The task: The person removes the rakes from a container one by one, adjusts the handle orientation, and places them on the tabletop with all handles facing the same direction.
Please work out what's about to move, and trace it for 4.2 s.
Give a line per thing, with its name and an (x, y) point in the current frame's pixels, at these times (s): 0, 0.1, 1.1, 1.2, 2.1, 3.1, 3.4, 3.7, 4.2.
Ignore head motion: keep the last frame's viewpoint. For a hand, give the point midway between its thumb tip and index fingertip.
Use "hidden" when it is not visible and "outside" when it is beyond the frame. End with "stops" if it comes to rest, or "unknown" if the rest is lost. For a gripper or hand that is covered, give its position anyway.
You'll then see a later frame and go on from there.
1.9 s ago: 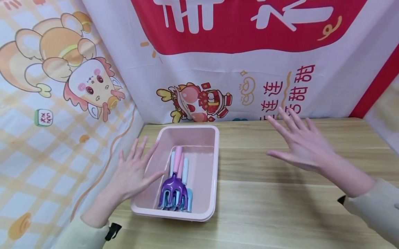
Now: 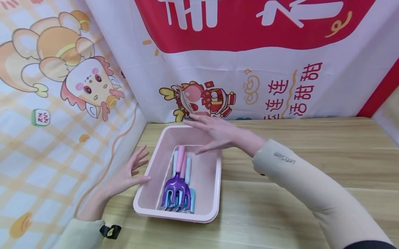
purple rake with pink handle: (178, 174) (178, 174) (178, 174) (178, 174) (183, 176) (191, 175) (190, 175) (189, 175) (185, 161)
left hand: (145, 160) (146, 162) (153, 167) stops
right hand: (187, 137) (185, 139) (173, 159) (172, 162) (181, 168) (190, 172) (189, 172) (189, 173) (186, 159)

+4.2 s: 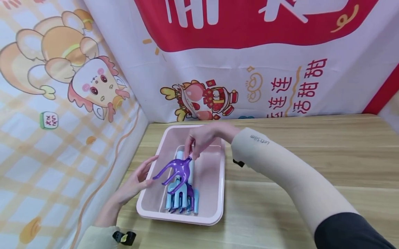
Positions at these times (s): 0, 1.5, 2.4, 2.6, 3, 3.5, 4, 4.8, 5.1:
purple rake with pink handle: (187, 161) (250, 136) (256, 139) (256, 143) (254, 146) stops
right hand: (188, 159) (248, 139) (255, 142) (253, 146) (250, 148) (252, 147) (252, 147) (251, 150) (249, 150)

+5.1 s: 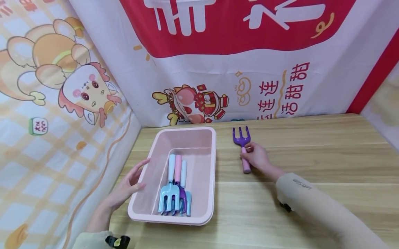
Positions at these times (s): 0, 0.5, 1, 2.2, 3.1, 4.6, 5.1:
right hand: (240, 151) (240, 144) (238, 128) (199, 142) (171, 169) (173, 177) (179, 177)

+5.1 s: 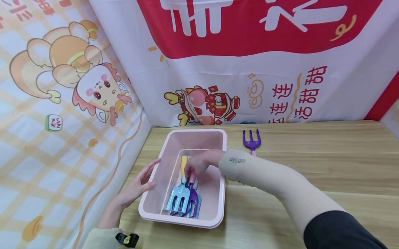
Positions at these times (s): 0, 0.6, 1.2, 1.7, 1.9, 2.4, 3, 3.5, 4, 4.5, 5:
purple rake with pink handle: (191, 185) (196, 186) (201, 191) (200, 190) (200, 189) (202, 185) (205, 174) (207, 166) (209, 163) (211, 161) (215, 163)
right hand: (189, 178) (191, 182) (199, 185) (198, 184) (197, 184) (200, 180) (205, 168) (206, 163) (208, 161) (212, 158) (216, 161)

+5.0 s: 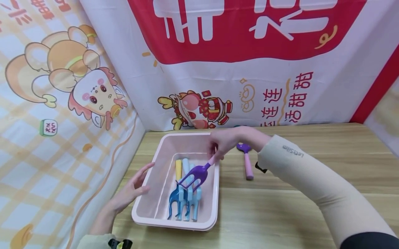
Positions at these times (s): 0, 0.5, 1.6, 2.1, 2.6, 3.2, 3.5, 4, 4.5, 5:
purple rake with pink handle: (208, 165) (207, 161) (241, 148) (259, 144) (268, 145) (274, 150) (277, 151) (280, 154) (281, 153) (274, 154)
right hand: (209, 163) (210, 159) (240, 148) (256, 145) (264, 146) (270, 151) (273, 151) (276, 155) (276, 156) (269, 157)

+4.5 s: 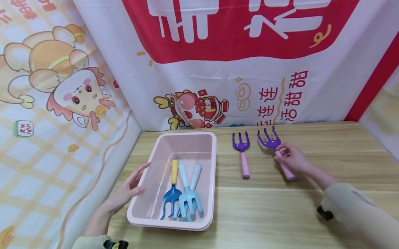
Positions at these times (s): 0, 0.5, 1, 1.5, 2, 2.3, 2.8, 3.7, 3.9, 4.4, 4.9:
purple rake with pink handle: (276, 151) (270, 153) (269, 151) (268, 151) (265, 151) stops
right hand: (272, 155) (265, 155) (266, 151) (265, 153) (262, 152) (262, 152) (258, 149) (238, 144) (231, 142) (210, 143) (191, 153)

